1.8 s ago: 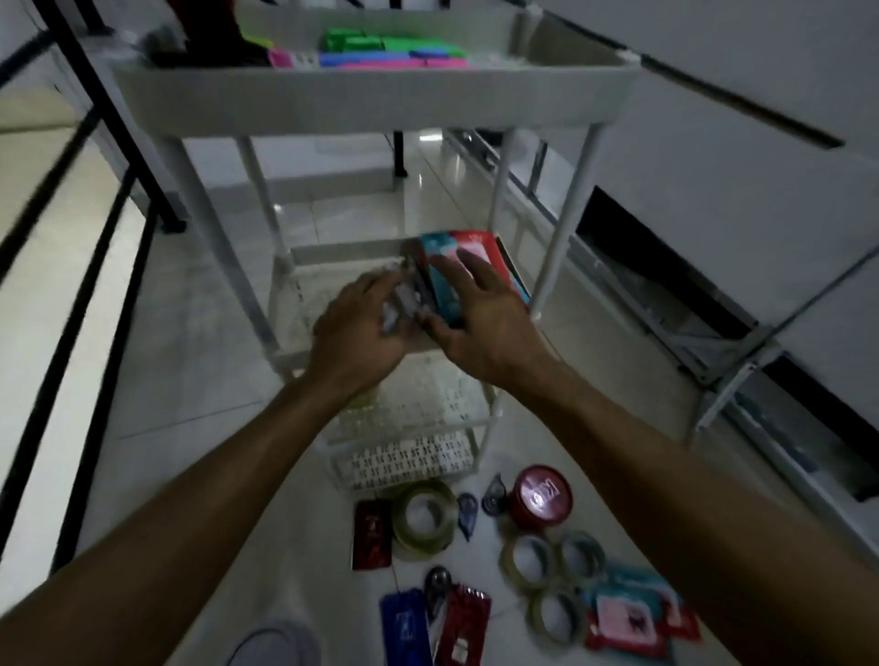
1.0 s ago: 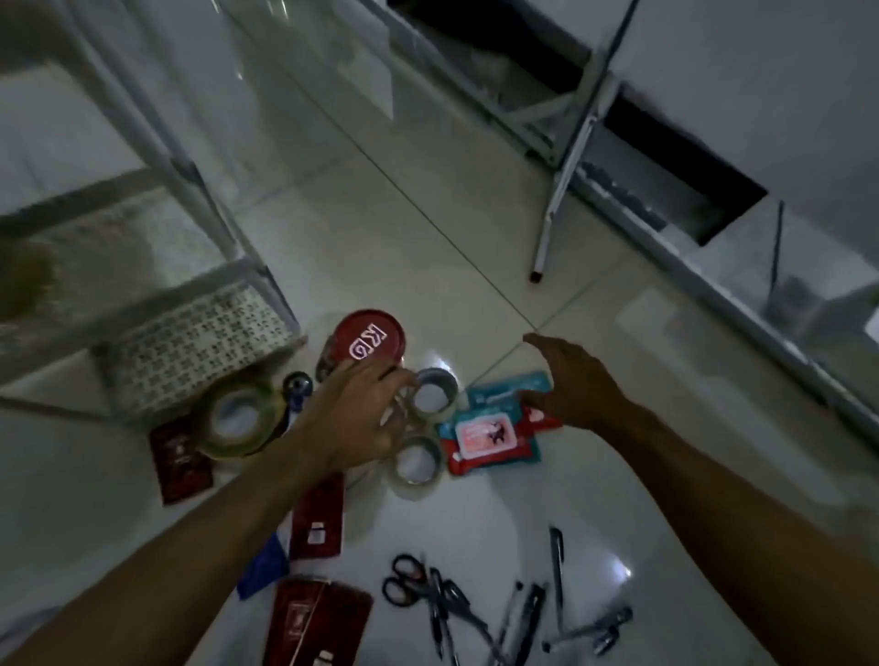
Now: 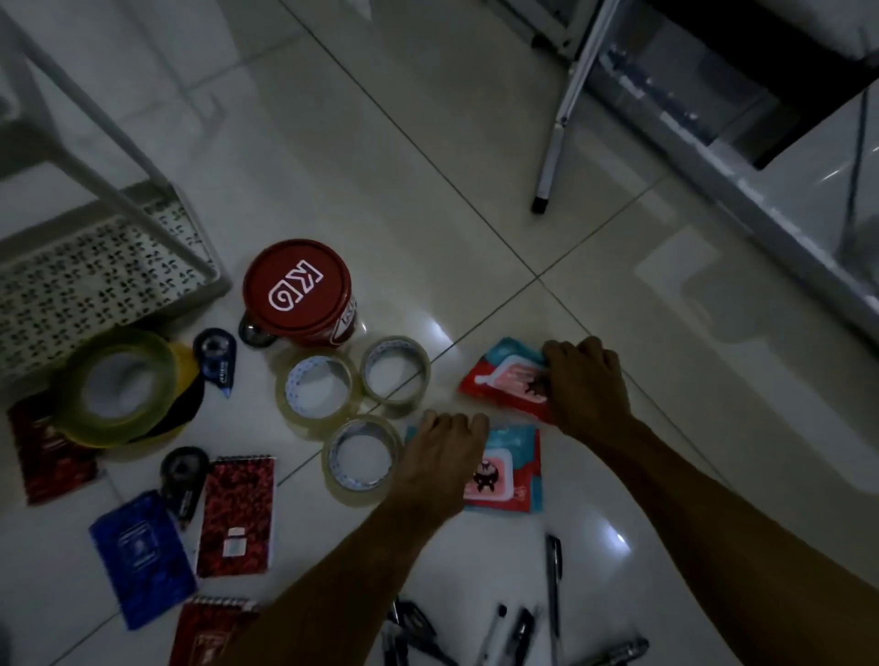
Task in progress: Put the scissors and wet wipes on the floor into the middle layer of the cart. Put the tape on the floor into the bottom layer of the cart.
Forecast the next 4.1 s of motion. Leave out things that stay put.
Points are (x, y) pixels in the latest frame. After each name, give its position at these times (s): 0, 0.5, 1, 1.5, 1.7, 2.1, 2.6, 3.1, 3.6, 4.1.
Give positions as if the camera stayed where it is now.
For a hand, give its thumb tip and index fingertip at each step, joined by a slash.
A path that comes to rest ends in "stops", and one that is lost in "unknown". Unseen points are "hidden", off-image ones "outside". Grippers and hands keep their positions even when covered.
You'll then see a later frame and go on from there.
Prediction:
red and teal wet wipes pack: (483, 471) (236, 356) hidden hidden hidden hidden hidden hidden hidden hidden
red and teal wet wipes pack: (516, 380) (398, 277) hidden hidden hidden hidden hidden hidden hidden hidden
left hand: (471, 492)/(480, 417) (261, 452)/(169, 335) unknown
right hand: (530, 390)/(546, 363) (416, 290)/(449, 260) unknown

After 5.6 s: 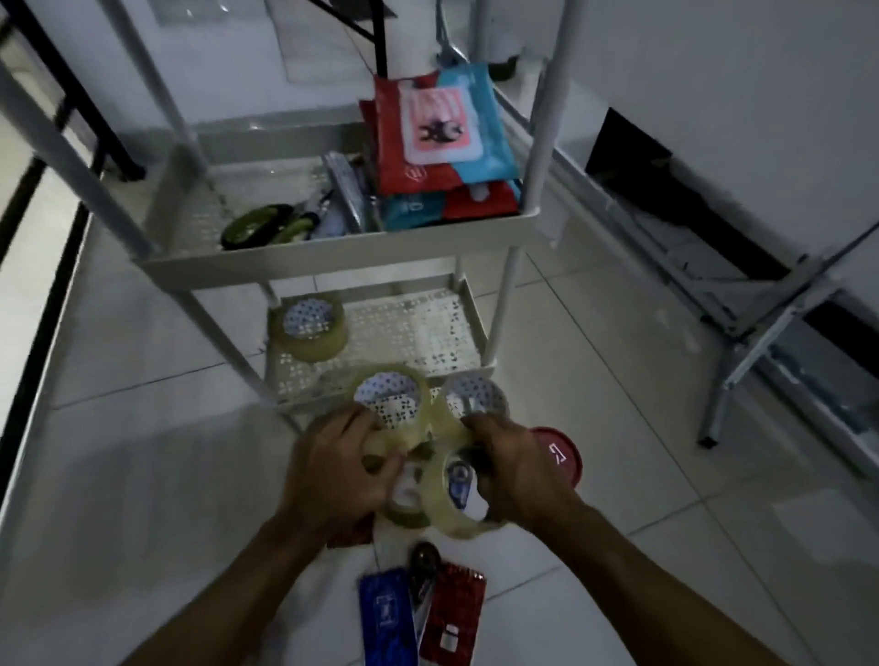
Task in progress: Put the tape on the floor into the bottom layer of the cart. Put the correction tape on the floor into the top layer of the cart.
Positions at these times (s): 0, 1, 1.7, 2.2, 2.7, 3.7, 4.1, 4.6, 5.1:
clear packing tape roll: (389, 402) (378, 318) stops
clear packing tape roll: (471, 402) (442, 295) stops
clear packing tape roll: (460, 488) (411, 353) (402, 351) (426, 342) stops
black correction tape dispenser: (424, 564) (424, 564) (424, 564) (424, 564) (424, 564) (430, 559) (439, 551) (438, 551) (431, 553)
blue correction tape dispenser: (460, 481) (460, 481) (460, 481) (460, 481) (460, 481) (460, 481) (460, 481) (456, 496) (466, 536)
gray correction tape dispenser: (491, 465) (491, 465) (491, 465) (491, 465) (491, 465) (491, 465) (489, 474) (479, 478) (493, 516)
left hand: (397, 454)/(380, 438) (372, 338)/(378, 351) (371, 334)/(386, 328) (372, 352)/(380, 318) (396, 374)/(388, 332) (434, 566)/(421, 545) (444, 560)/(438, 539) (441, 565)/(437, 542) (439, 563)/(432, 534)
right hand: (471, 463)/(460, 441) (425, 344)/(429, 313) (402, 367)/(404, 353) (432, 367)/(424, 359) (419, 375)/(415, 326) (480, 538)/(479, 485) (467, 511)/(472, 468) (448, 516)/(463, 483) (453, 555)/(469, 516)

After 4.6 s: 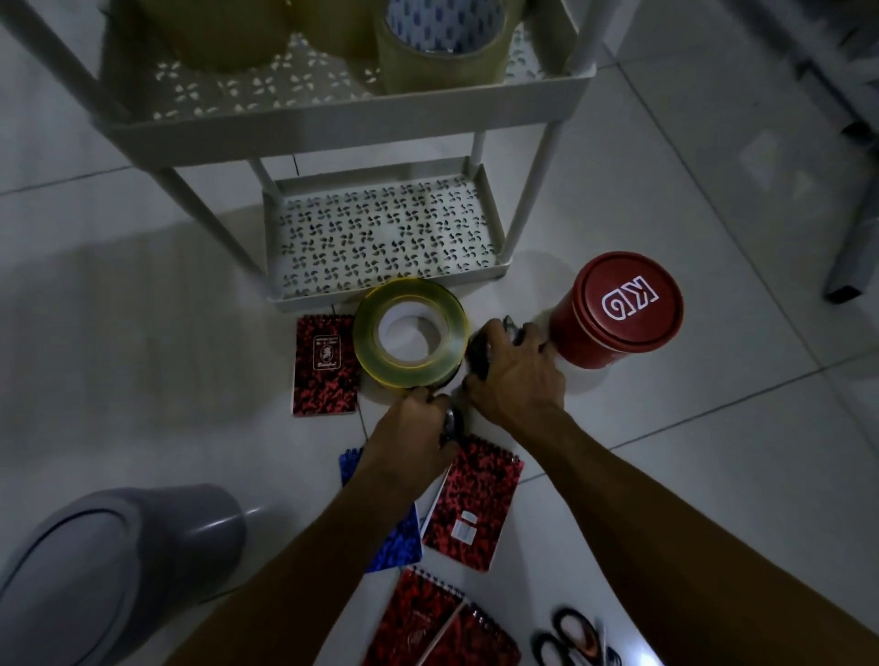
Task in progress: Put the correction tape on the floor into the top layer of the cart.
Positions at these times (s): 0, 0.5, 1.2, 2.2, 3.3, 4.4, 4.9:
black correction tape dispenser: (450, 422) (441, 425) (408, 327) hidden hidden hidden hidden
blue correction tape dispenser: (478, 353) (490, 405) (506, 345) hidden hidden hidden hidden
gray correction tape dispenser: (511, 331) (529, 381) (562, 297) hidden hidden hidden hidden
left hand: (456, 439)/(450, 410) (454, 437)/(444, 399) (426, 353)/(411, 301) unknown
right hand: (466, 378)/(490, 335) (473, 428)/(496, 379) (487, 388)/(505, 310) unknown

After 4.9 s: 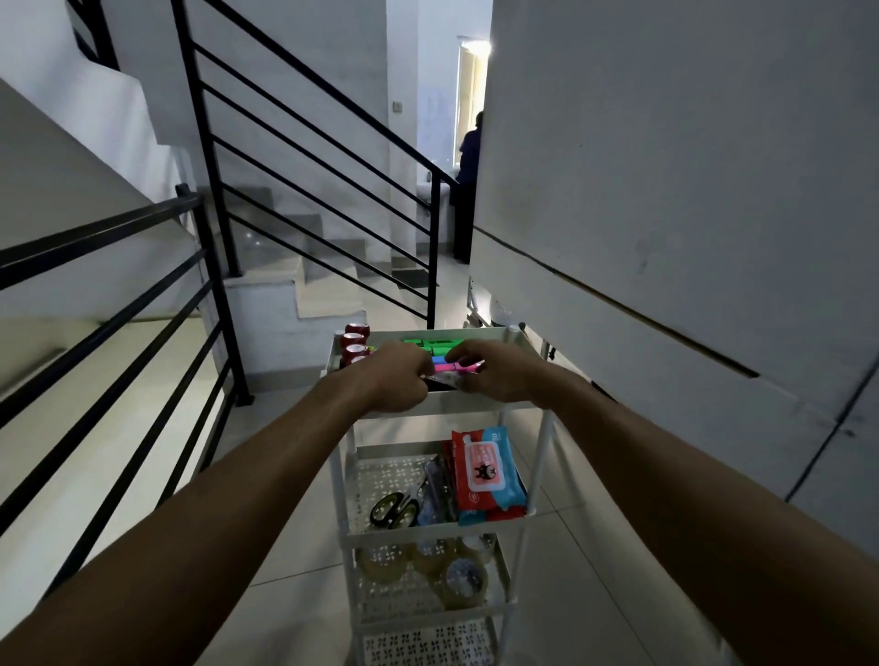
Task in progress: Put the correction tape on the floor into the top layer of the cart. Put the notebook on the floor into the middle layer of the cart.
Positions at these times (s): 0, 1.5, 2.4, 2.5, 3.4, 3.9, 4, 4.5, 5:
left hand: (421, 382)/(431, 372) outside outside outside outside outside outside outside outside
right hand: (455, 382)/(449, 354) outside outside outside outside outside outside outside outside

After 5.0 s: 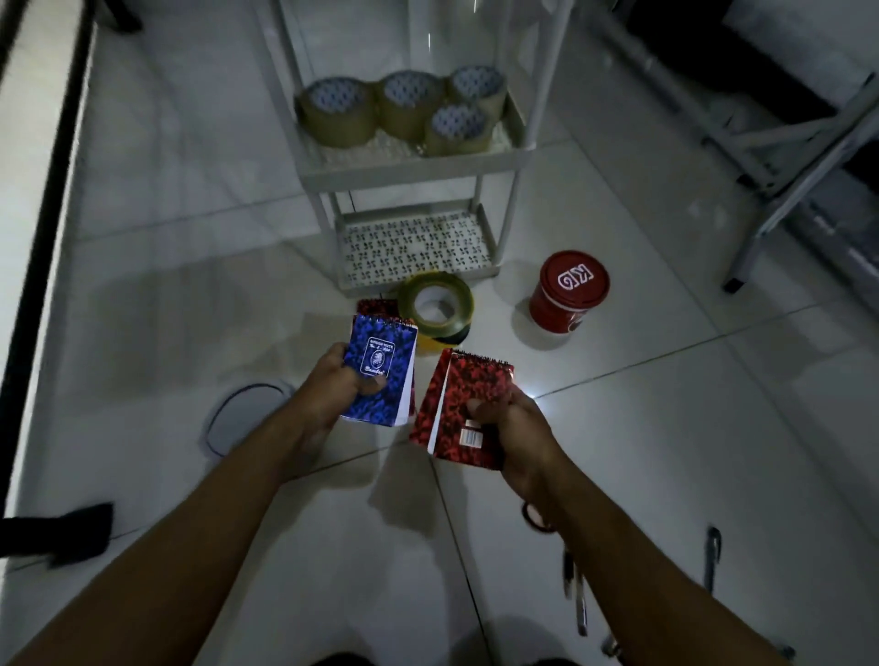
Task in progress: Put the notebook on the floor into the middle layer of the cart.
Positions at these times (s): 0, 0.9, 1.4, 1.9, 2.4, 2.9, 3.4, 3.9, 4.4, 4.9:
blue spiral notebook: (379, 365) outside outside outside outside hidden hidden hidden hidden hidden
pair of red spiral notebooks: (464, 408) outside outside outside outside outside outside outside stops
dark red spiral notebook: (376, 308) (376, 308) (376, 308) (376, 308) (376, 308) (376, 308) (376, 308) (376, 308) (376, 308) (381, 341)
left hand: (382, 384)/(372, 353) outside outside outside outside outside outside (316, 117)/(267, 103) (387, 337)/(354, 325) (395, 358)/(378, 366)
right hand: (468, 414)/(469, 386) outside outside outside outside outside outside outside (456, 319)/(461, 281) (459, 332)/(469, 300)

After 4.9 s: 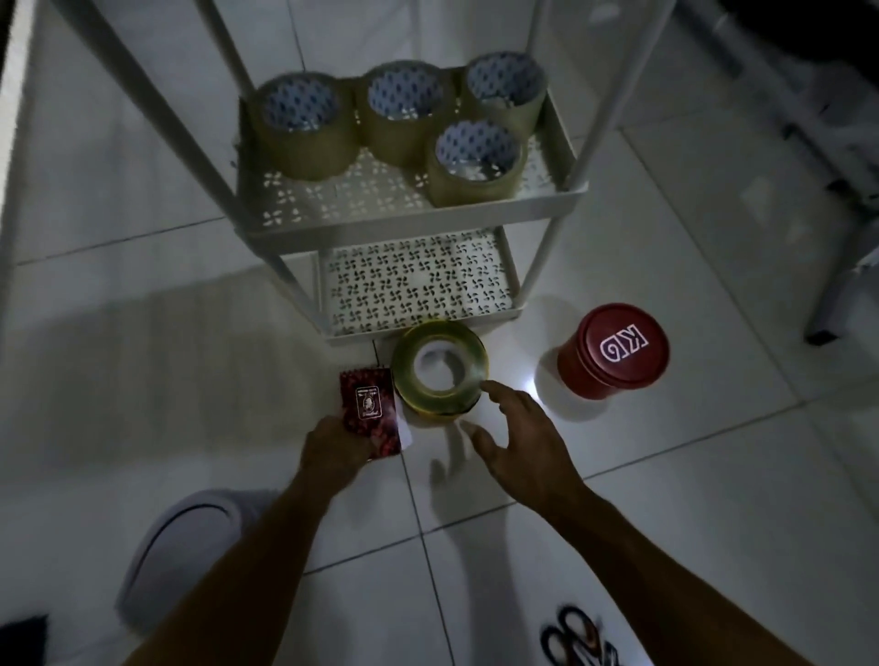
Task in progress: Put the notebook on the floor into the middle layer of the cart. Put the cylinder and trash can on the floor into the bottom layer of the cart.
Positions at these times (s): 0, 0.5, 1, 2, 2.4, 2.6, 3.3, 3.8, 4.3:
dark red spiral notebook: (371, 409) (377, 295) outside outside outside outside outside hidden hidden
red cylindrical can: (615, 350) (615, 350) (615, 350) (615, 350) (615, 350) (615, 350) (615, 350) (613, 357) (588, 363)
left hand: (387, 435)/(367, 443) (385, 365)/(381, 312) (110, 7)/outside unknown
right hand: (469, 427)/(482, 378) (382, 327)/(395, 270) outside outside outside (459, 112)/outside (621, 504)/(639, 424) (567, 409)/(611, 334) (554, 385)/(591, 327)

